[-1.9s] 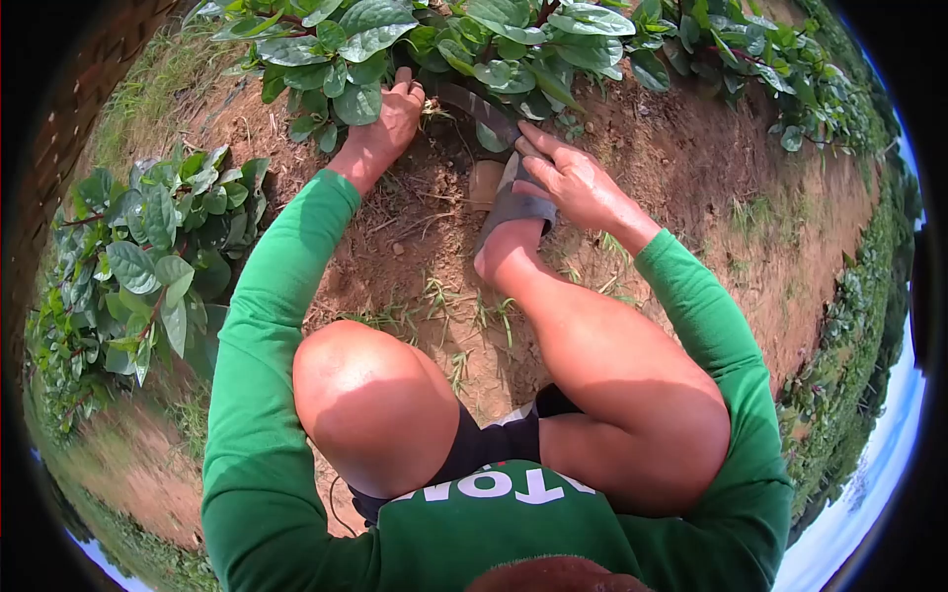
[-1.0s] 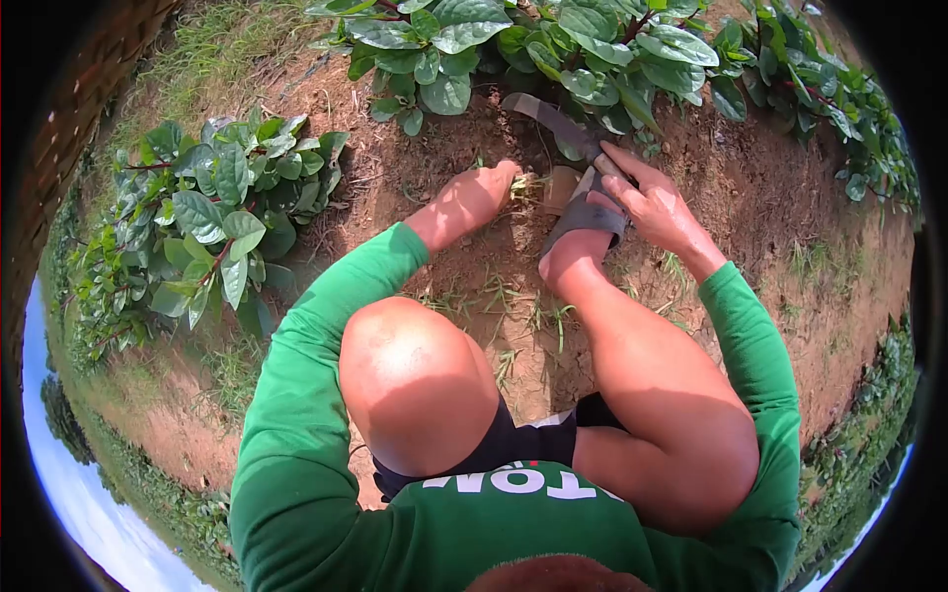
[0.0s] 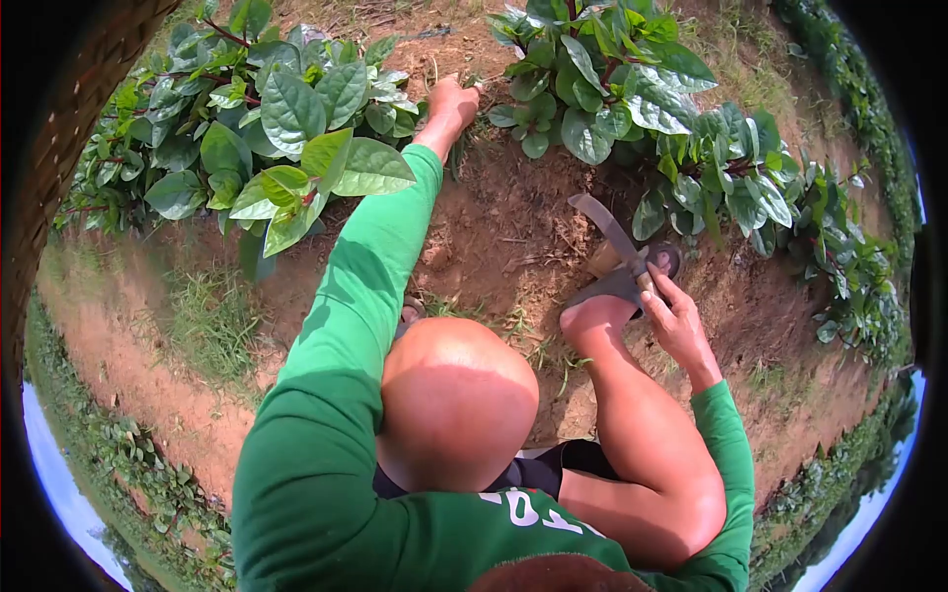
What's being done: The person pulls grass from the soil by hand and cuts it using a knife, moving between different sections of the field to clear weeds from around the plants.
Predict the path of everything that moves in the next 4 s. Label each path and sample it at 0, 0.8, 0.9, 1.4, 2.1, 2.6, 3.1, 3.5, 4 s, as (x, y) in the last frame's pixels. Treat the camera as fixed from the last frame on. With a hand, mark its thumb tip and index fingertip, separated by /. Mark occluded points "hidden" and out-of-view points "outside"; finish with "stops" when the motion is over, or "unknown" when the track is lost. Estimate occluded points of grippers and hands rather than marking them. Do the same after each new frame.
curved knife with wooden handle: (621, 244) (613, 248) (612, 249) (603, 254) (605, 259) (611, 263) (633, 299) (713, 401) (749, 391)
small tuft of weeds: (468, 84) (487, 88) (476, 85) (482, 63) (450, 52) (396, 274) hidden hidden hidden
left hand: (485, 86)/(473, 82) (489, 99)/(484, 88) (479, 93)/(472, 90) (475, 71)/(468, 66) (465, 60)/(448, 58) (405, 293)/(402, 285) (156, 360)/(139, 349) (181, 388)/(163, 335) (560, 345)/(555, 269)
right hand: (646, 295)/(648, 270) (638, 302)/(640, 278) (637, 301)/(640, 276) (617, 313)/(630, 279) (620, 313)/(628, 278) (627, 316)/(634, 279) (677, 364)/(682, 308) (733, 444)/(753, 406) (746, 425)/(760, 399)

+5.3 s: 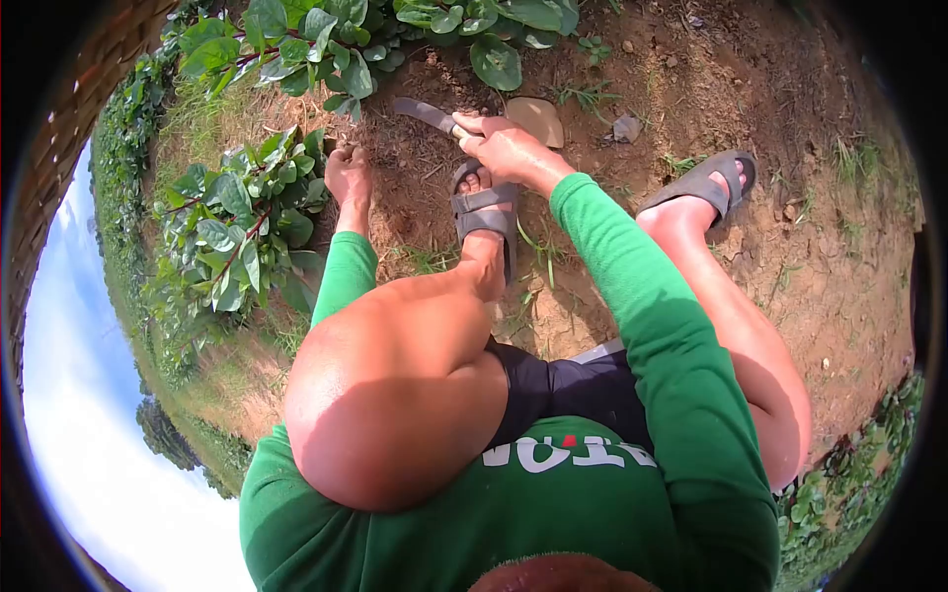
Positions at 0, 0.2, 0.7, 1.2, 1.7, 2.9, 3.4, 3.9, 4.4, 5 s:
curved knife with wooden handle: (441, 120) (469, 135) (433, 163) (486, 116) (684, 102) (691, 140) (693, 192) (749, 169) stops
bunch of green grass blades: hidden hidden hidden hidden hidden (538, 65) (654, 125) (678, 166) (657, 181) (638, 182)
left hand: (361, 147)/(354, 147) (379, 171)/(373, 166) (361, 160)/(359, 161) (393, 140)/(385, 132) (525, 124)/(520, 104) (556, 70)/(553, 83) (635, 126)/(644, 112) (650, 151)/(669, 145) (653, 161)/(666, 163) (636, 165)/(657, 164)
right hand: (465, 142)/(460, 120) (509, 165)/(494, 137) (464, 184)/(452, 161) (524, 149)/(514, 119) (712, 152)/(706, 112) (687, 195)/(693, 172) (680, 239)/(684, 222) (732, 222)/(740, 202) (728, 234)/(744, 219) (775, 200)/(773, 187)

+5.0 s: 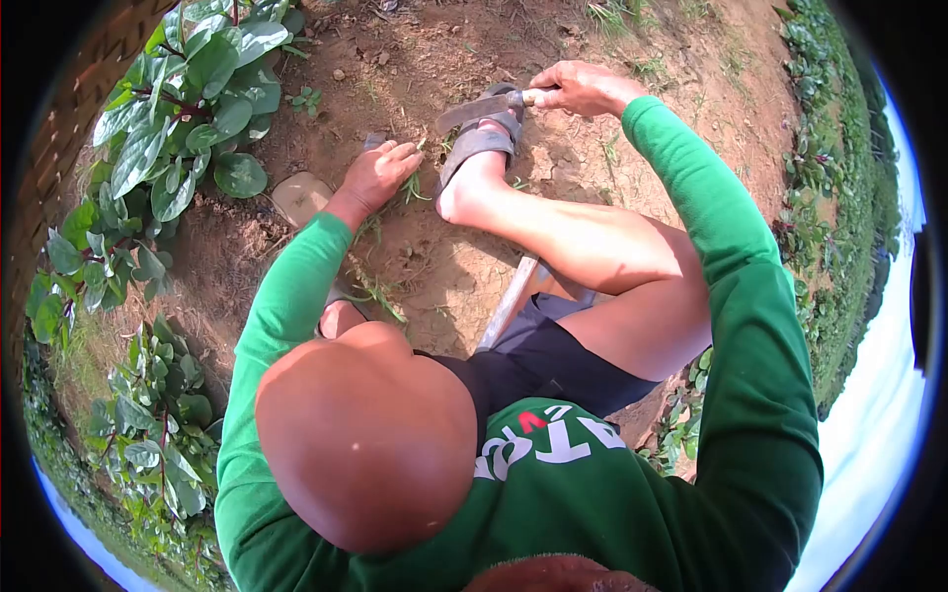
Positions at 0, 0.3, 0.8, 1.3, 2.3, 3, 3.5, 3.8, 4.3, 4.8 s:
curved knife with wooden handle: (495, 104) (478, 98) (504, 70) (499, 61) (440, 99) (383, 111) (370, 92) (393, 79) (364, 58) (351, 65)
bunch of green grass blades: (413, 181) (419, 183) (382, 185) (302, 154) (312, 97) (273, 94) (273, 111) (332, 81) (248, 44) (246, 36)
left hand: (402, 169)/(419, 154) (408, 174)/(422, 159) (373, 183)/(376, 177) (319, 161)/(322, 155) (321, 105)/(308, 86) (286, 99)/(264, 93) (283, 105)/(265, 111) (320, 93)/(320, 75) (252, 39)/(239, 46) (242, 41)/(233, 39)
right hand: (537, 103)/(532, 92) (516, 85)/(510, 78) (548, 72)/(540, 63) (543, 77)/(546, 83) (474, 111)/(470, 111) (417, 155)/(416, 130) (392, 133)/(395, 123) (407, 122)/(410, 111) (374, 95)/(377, 69) (370, 96)/(367, 83)

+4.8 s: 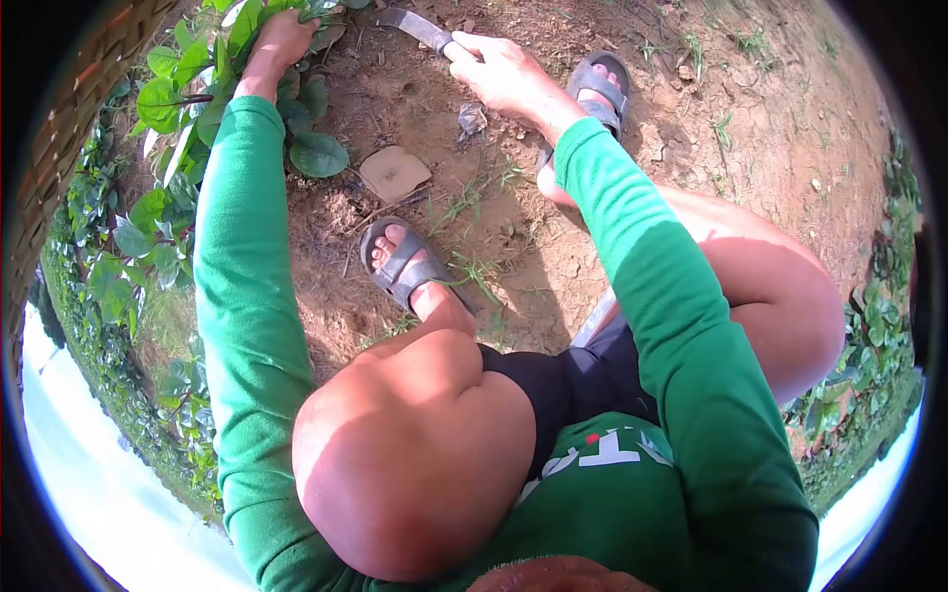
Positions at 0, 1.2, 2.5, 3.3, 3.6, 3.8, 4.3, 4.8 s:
curved knife with wooden handle: (430, 34) (497, 59) (478, 8) (452, 100) (474, 157) (475, 189) (460, 213) (471, 186)
bunch of green grass blades: (311, 15) (365, 55) (392, 216) (231, 395) (371, 255) (435, 246) (413, 243) (415, 245)
left hand: (307, 20)/(298, 19) (324, 66)/(319, 59) (406, 218)/(378, 204) (229, 398)/(220, 383) (379, 277)/(358, 254) (439, 246)/(421, 240) (417, 238)/(417, 241) (420, 240)/(413, 233)
right hand: (456, 66)/(451, 53) (521, 102)/(520, 87) (500, 53)/(500, 49) (511, 110)/(509, 86) (529, 160)/(501, 130) (528, 193)/(504, 162) (500, 217)/(486, 199) (519, 189)/(505, 171)

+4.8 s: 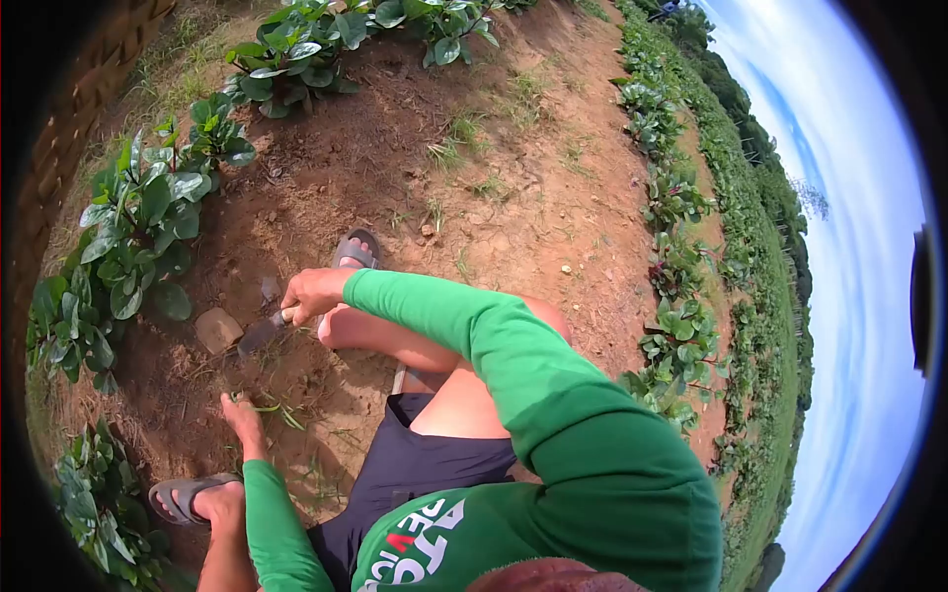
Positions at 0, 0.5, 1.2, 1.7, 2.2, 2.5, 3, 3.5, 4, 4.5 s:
curved knife with wooden handle: (268, 329) (281, 323) (281, 327) (282, 337) (278, 340) (279, 339) (277, 335) (251, 352) (260, 358) (261, 392)
bunch of green grass blades: (237, 398) (233, 399) (257, 367) (248, 365) (241, 385) (240, 394) (230, 403) (193, 426) (229, 421) (230, 420)
left hand: (241, 393)/(234, 388) (237, 393)/(230, 397) (256, 365)/(248, 359) (258, 364)/(251, 364) (250, 377)/(247, 378) (250, 381)/(248, 384) (239, 392)/(241, 396) (205, 416)/(203, 417) (246, 413)/(232, 431) (248, 423)/(239, 427)
right hand: (299, 327)/(290, 318) (310, 312)/(298, 302) (311, 316)/(299, 308) (314, 326)/(301, 320) (309, 327)/(298, 321) (310, 328)/(299, 322) (309, 323)/(301, 319) (275, 348)/(274, 340) (288, 346)/(282, 339) (286, 377)/(281, 367)

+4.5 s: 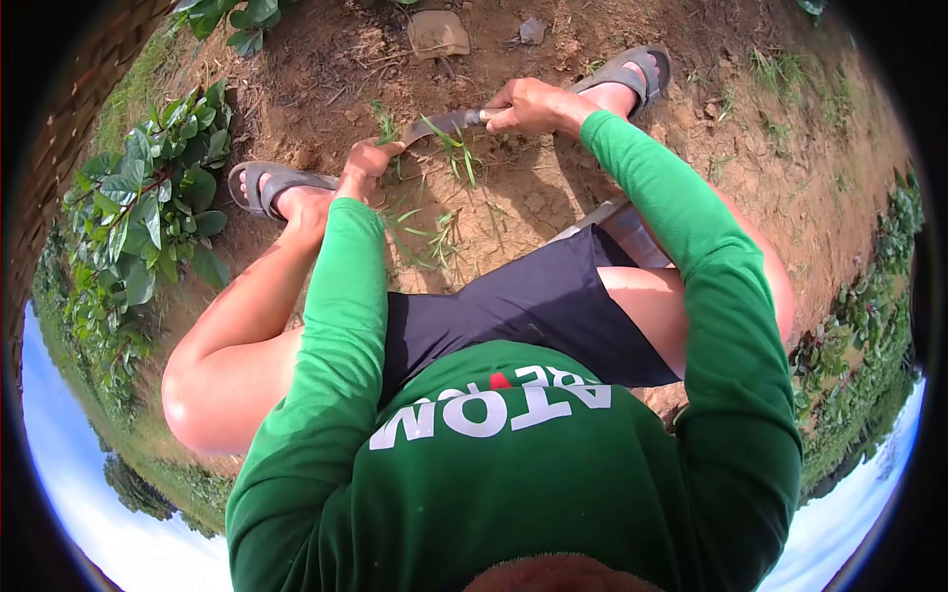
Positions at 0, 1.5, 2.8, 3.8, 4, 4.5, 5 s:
curved knife with wooden handle: (452, 121) (429, 107) (526, 95) (504, 120) (511, 95) (521, 114) (541, 98)
bunch of green grass blades: (385, 130) (351, 139) (438, 146) (436, 138) (414, 133) (455, 144) (466, 143)
left hand: (405, 143)/(389, 142) (362, 153)/(343, 158) (446, 156)/(438, 157) (445, 154)/(432, 157) (423, 153)/(420, 159) (461, 160)/(444, 158) (477, 156)/(453, 165)
right hand: (495, 125)/(493, 111) (471, 115)/(468, 99) (573, 97)/(566, 91) (538, 129)/(532, 113) (557, 103)/(545, 89) (565, 116)/(555, 103) (590, 102)/(578, 88)

